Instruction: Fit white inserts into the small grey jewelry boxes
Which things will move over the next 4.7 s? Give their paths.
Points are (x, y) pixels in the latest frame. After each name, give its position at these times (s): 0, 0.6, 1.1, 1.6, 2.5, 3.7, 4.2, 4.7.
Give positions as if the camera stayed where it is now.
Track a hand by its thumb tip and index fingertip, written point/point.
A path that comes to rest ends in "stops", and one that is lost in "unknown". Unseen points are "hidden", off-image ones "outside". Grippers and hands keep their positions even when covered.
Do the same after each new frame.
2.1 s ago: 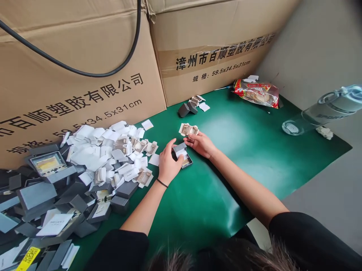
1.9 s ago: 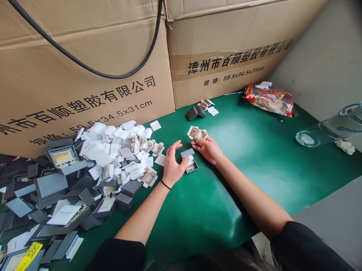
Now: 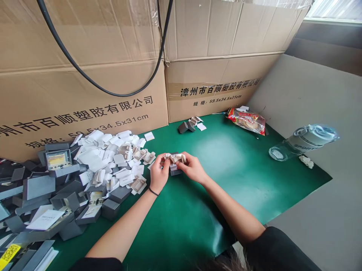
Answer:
small grey hinged jewelry box: (175, 170) (175, 170) (175, 170) (175, 170) (175, 170) (172, 163) (173, 166) (166, 158)
white folded box insert: (175, 158) (177, 158) (174, 159) (174, 157) (183, 146) (181, 146) (181, 148) (180, 140)
left hand: (169, 159)/(169, 155) (168, 158)/(169, 155) (166, 159)/(167, 155) (169, 160)/(167, 153) (165, 158)/(161, 148) (167, 159)/(162, 159) (167, 160)/(171, 151) (163, 159)/(159, 152)
right hand: (177, 162)/(177, 162) (177, 162)/(175, 160) (179, 164)/(175, 159) (177, 163)/(177, 156) (188, 151)/(186, 147) (186, 150)/(184, 146) (184, 152)/(183, 147) (184, 146)/(183, 140)

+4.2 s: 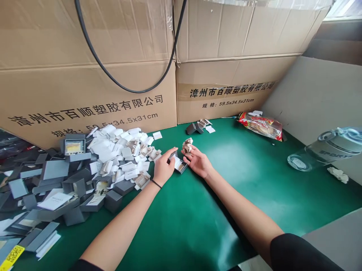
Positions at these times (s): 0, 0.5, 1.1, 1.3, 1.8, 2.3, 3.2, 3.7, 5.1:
small grey hinged jewelry box: (178, 163) (171, 155) (172, 151) (174, 152) (177, 153) (175, 151) (175, 151) (176, 151) (172, 151)
white folded box insert: (187, 146) (187, 138) (184, 138) (186, 138) (186, 140) (180, 149) (179, 151) (180, 151) (175, 152)
left hand: (173, 157)/(176, 148) (169, 155)/(165, 148) (171, 156)/(166, 145) (174, 155)/(171, 148) (175, 157)/(179, 149) (177, 156)/(174, 146) (176, 155)/(171, 141) stops
right hand: (190, 150)/(189, 145) (191, 143)/(190, 138) (189, 141)/(186, 137) (190, 140)/(187, 136) (187, 145)/(186, 132) (182, 158)/(179, 141) (183, 158)/(177, 143) (182, 158)/(177, 145) (181, 157)/(178, 155)

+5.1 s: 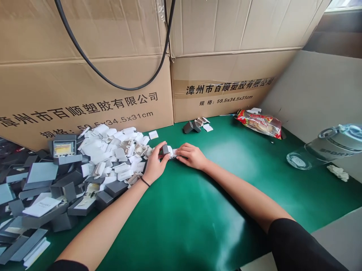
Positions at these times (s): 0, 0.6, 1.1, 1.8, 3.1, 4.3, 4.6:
white folded box insert: (172, 152) (174, 151) (176, 153) (179, 155) stops

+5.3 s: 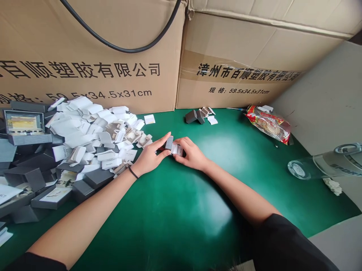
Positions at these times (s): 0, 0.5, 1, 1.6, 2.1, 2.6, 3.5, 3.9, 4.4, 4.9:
left hand: (172, 151)/(170, 133) (171, 151)/(169, 133) (172, 151)/(170, 133) (171, 150)/(170, 133) (171, 150)/(169, 133) (167, 154)/(170, 138) stops
right hand: (176, 155)/(172, 146) (175, 154)/(171, 148) (177, 154)/(175, 153) (174, 154)/(175, 156) (178, 161)/(170, 154) (185, 145)/(179, 145) (181, 149)/(180, 156) (180, 149)/(179, 158) stops

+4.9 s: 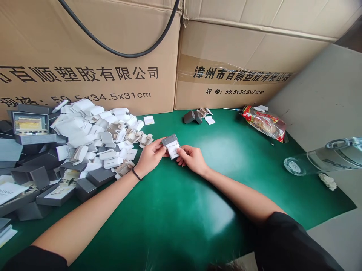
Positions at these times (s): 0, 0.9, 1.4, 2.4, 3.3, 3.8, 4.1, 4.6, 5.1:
small grey hinged jewelry box: (172, 146) (172, 147) (171, 146) (174, 150) (183, 157) (179, 146) (188, 141) (201, 118) (195, 122)
white folded box insert: (174, 150) (174, 152) (173, 151) (176, 157) hidden hidden hidden hidden hidden
left hand: (169, 147)/(170, 139) (170, 149)/(168, 137) (169, 148)/(169, 137) (172, 154)/(173, 141) (173, 162)/(179, 150) (171, 156)/(174, 138) (180, 150)/(182, 134) (204, 126)/(210, 119) (191, 147)/(199, 134)
right hand: (177, 148)/(178, 157) (177, 149)/(177, 156) (176, 150)/(177, 157) (178, 150)/(179, 159) (177, 161)/(180, 160) (174, 158)/(177, 140) (182, 147)/(181, 144) (216, 125)/(215, 117) (185, 150)/(178, 141)

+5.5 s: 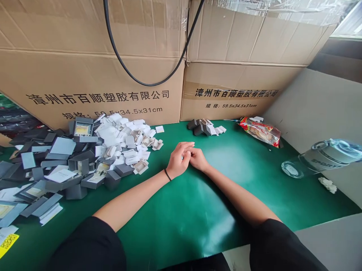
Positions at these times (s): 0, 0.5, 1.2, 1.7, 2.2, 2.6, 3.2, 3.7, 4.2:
small grey hinged jewelry box: hidden hidden (154, 143) (173, 138) (176, 144) (178, 149) stops
white folded box insert: hidden (193, 146) (196, 141) (175, 134) stops
left hand: (188, 152)/(193, 145) (135, 163)/(136, 163) (146, 137)/(155, 136) (166, 133)/(174, 133) unknown
right hand: (184, 154)/(183, 157) (195, 143)/(196, 144) (199, 138)/(199, 139) (196, 140)/(195, 141) (190, 149)/(184, 145) (191, 145)/(190, 145) (195, 141)/(189, 149) (191, 145)/(188, 142) (191, 146)/(191, 147)

